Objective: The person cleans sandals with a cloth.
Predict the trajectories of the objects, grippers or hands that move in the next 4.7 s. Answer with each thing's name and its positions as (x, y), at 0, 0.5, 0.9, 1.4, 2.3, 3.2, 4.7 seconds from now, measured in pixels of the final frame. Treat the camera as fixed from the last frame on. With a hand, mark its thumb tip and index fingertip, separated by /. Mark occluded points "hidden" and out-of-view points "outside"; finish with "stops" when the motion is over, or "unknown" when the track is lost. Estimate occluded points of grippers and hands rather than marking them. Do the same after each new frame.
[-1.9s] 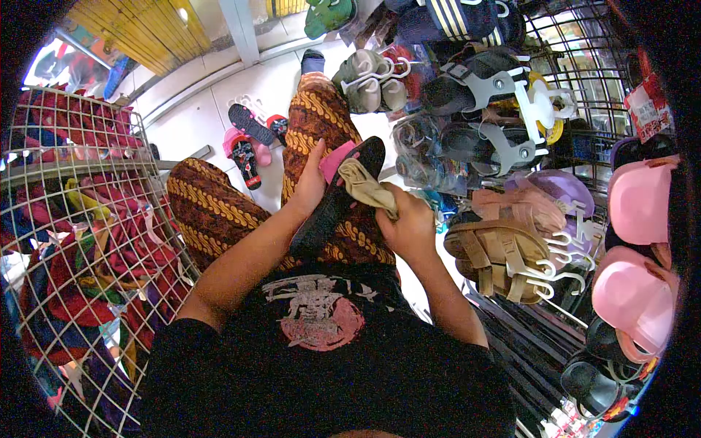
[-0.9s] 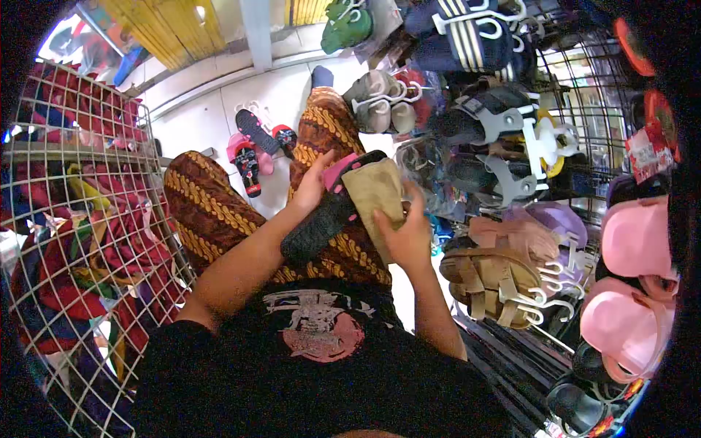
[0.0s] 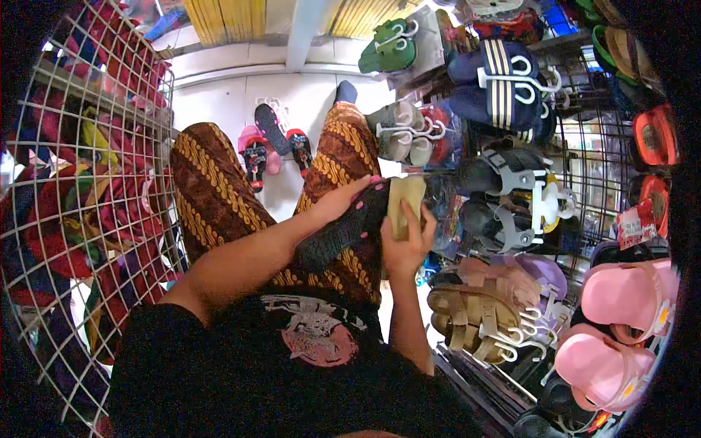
pink slide sandal with black sole: (349, 224) (346, 230) (351, 223) (352, 226) (348, 221) (351, 221) (321, 176)
folded beige cloth: (406, 204) (383, 210) (405, 207) (412, 211) (381, 220) (376, 239) (380, 249)
left hand: (368, 180)/(386, 186) (365, 192)/(373, 180) (371, 181)/(384, 185) (375, 185)/(386, 186) (340, 163)/(366, 167) (347, 164)/(369, 172) (292, 117)/(344, 120)
right hand: (390, 221)/(406, 203) (372, 229)/(387, 211) (389, 224)/(404, 207) (389, 231)/(408, 212) (367, 245)/(380, 220) (370, 262)/(379, 240) (375, 267)/(389, 239)

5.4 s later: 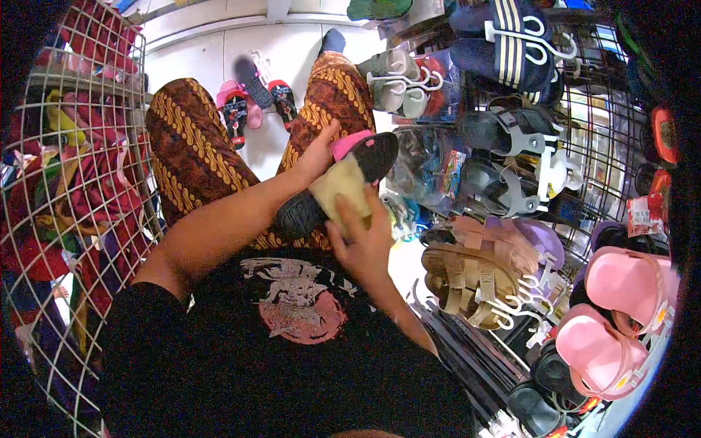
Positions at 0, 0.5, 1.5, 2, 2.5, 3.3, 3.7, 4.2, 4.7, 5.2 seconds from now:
pink slide sandal with black sole: (337, 184) (337, 184) (338, 177) (342, 152) (348, 167) (338, 175) (346, 177) (350, 171) (340, 167) (342, 174)
folded beige cloth: (341, 192) (403, 161) (371, 171) (386, 156) (411, 160) (384, 126) (388, 137) (404, 136) (414, 177) (410, 165)
left hand: (334, 120)/(368, 133) (339, 140)/(344, 126) (341, 113)/(365, 137) (355, 143)/(370, 129) (377, 186)/(394, 153) (356, 203)/(362, 185) (370, 199)/(374, 182) (378, 191)/(373, 181) (356, 141)/(352, 160) (360, 177)/(359, 159)
right hand: (334, 224)/(340, 198) (379, 181)/(401, 161) (360, 193)/(375, 173) (371, 169)/(400, 154) (395, 166)/(418, 157) (381, 142)/(400, 118) (385, 148)/(400, 121) (402, 144)/(420, 135) (410, 182)/(442, 168) (378, 175)/(420, 151)

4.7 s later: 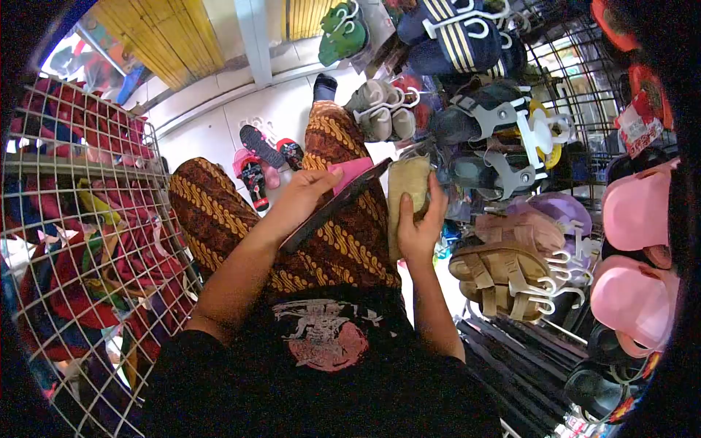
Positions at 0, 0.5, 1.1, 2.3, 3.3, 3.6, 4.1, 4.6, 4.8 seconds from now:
folded beige cloth: (407, 192) (399, 182) (366, 204) (357, 221) (336, 266) (339, 267) (331, 266) (402, 180) (377, 189)
left hand: (342, 175)/(346, 192) (354, 206)/(354, 191) (329, 186)/(352, 186) (316, 174)/(355, 187) (306, 154)/(363, 166) (303, 153)/(360, 163) (306, 159)/(363, 171) (353, 234)/(368, 188) (354, 231)/(365, 187)
right hand: (406, 197)/(431, 174) (374, 200)/(405, 166) (357, 230)/(368, 194) (350, 253)/(355, 217) (346, 301)/(327, 256) (349, 296)/(336, 251) (339, 299)/(324, 257) (390, 194)/(408, 170) (370, 209)/(389, 177)

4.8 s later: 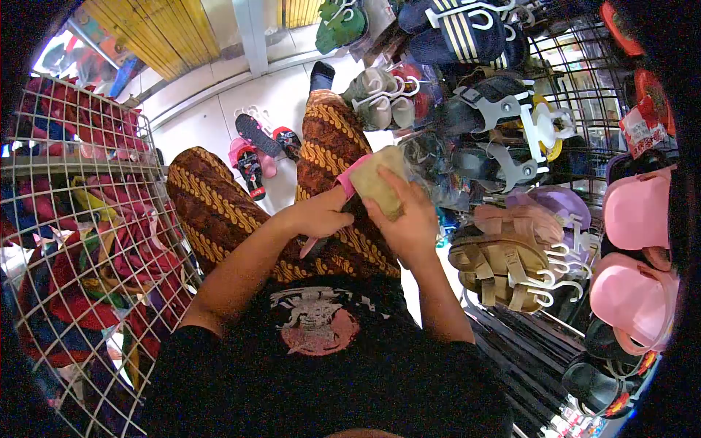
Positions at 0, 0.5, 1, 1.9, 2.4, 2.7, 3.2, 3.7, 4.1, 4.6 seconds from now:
pink slide sandal with black sole: (345, 199) (341, 192) (326, 176) (339, 187) (340, 184) (335, 184) (312, 161) (308, 160) (326, 204) (329, 219)
folded beige cloth: (379, 180) (393, 163) (380, 167) (422, 166) (400, 174) (393, 207) (382, 178) (341, 168) (409, 174) (338, 178)
left hand: (354, 222)/(366, 176) (344, 218)/(358, 168) (329, 194)/(339, 154) (327, 210)/(351, 179) (330, 202)/(351, 175) (333, 198)/(353, 174) (305, 144)/(318, 145) (320, 153)/(302, 118) (339, 232)/(319, 162) (330, 181)/(334, 169)
right hand: (372, 200)/(390, 167) (386, 152)/(397, 137) (384, 139)/(380, 132) (411, 166)/(431, 146) (396, 167)/(410, 149) (396, 177)/(390, 170) (393, 152)/(369, 161) (354, 138)/(331, 137) (393, 181)/(408, 155) (340, 198)/(348, 158)

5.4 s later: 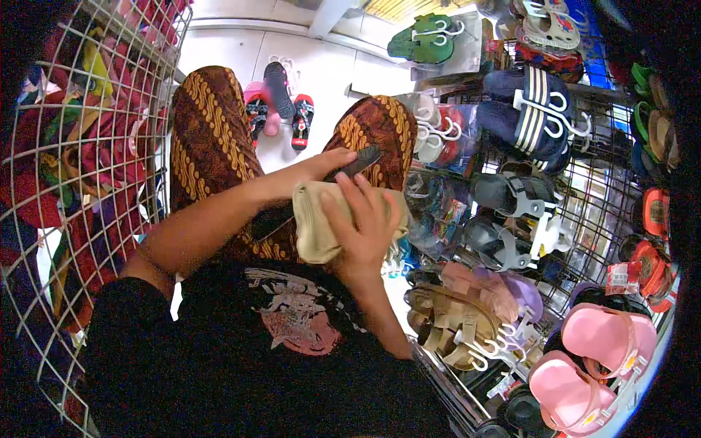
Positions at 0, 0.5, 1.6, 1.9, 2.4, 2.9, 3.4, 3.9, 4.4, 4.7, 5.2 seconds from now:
pink slide sandal with black sole: (314, 193) (320, 193) (307, 156) (321, 177) (324, 194) (317, 170) (298, 170) (303, 179) (308, 171) (325, 172) (354, 207)
folded beige cloth: (334, 219) (390, 170) (374, 179) (407, 169) (357, 120) (321, 212) (309, 244) (330, 258) (339, 225) (362, 201) (403, 197)
left hand: (343, 167)/(359, 164) (349, 159)/(359, 167) (296, 98)/(330, 120) (322, 132)/(339, 144) (330, 150)/(350, 155) (330, 133)/(338, 106) (303, 101)/(305, 94) (315, 103)/(311, 106) (308, 114)/(317, 113) (335, 109)/(337, 106) (380, 141)/(378, 142)
right hand: (341, 213)/(347, 188) (386, 187)/(400, 154) (374, 198)/(390, 171) (403, 160)/(443, 129) (379, 154)/(336, 94) (327, 240)/(308, 201) (328, 265)/(305, 221) (345, 273)/(321, 237) (343, 256)/(331, 214) (351, 238)/(370, 197) (394, 227)/(412, 192)

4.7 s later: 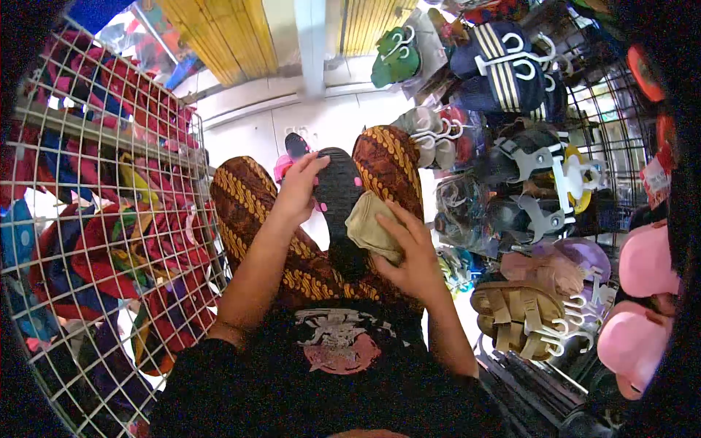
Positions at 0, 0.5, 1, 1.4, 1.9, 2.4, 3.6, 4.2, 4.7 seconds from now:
pink slide sandal with black sole: (341, 212) (379, 233) (377, 238) (378, 236) (371, 235) (373, 237) stops
folded beige cloth: (373, 226) (406, 208) (402, 205) (408, 178) (390, 213) (385, 210) (374, 254) (388, 238) (387, 217)
left hand: (326, 159)/(330, 155) (377, 169)/(378, 170) (367, 172)/(375, 184) (363, 173)/(364, 177) (364, 171)/(368, 181) (368, 180)/(372, 183) (365, 176)/(368, 185) stops
right hand: (378, 261)/(377, 219) (411, 238)/(410, 201) (408, 229)/(402, 196) (406, 194)/(424, 168) (396, 209)/(403, 176) (394, 242)/(385, 213) (393, 290)/(378, 263) (390, 271)/(388, 245) (386, 244)/(386, 219)

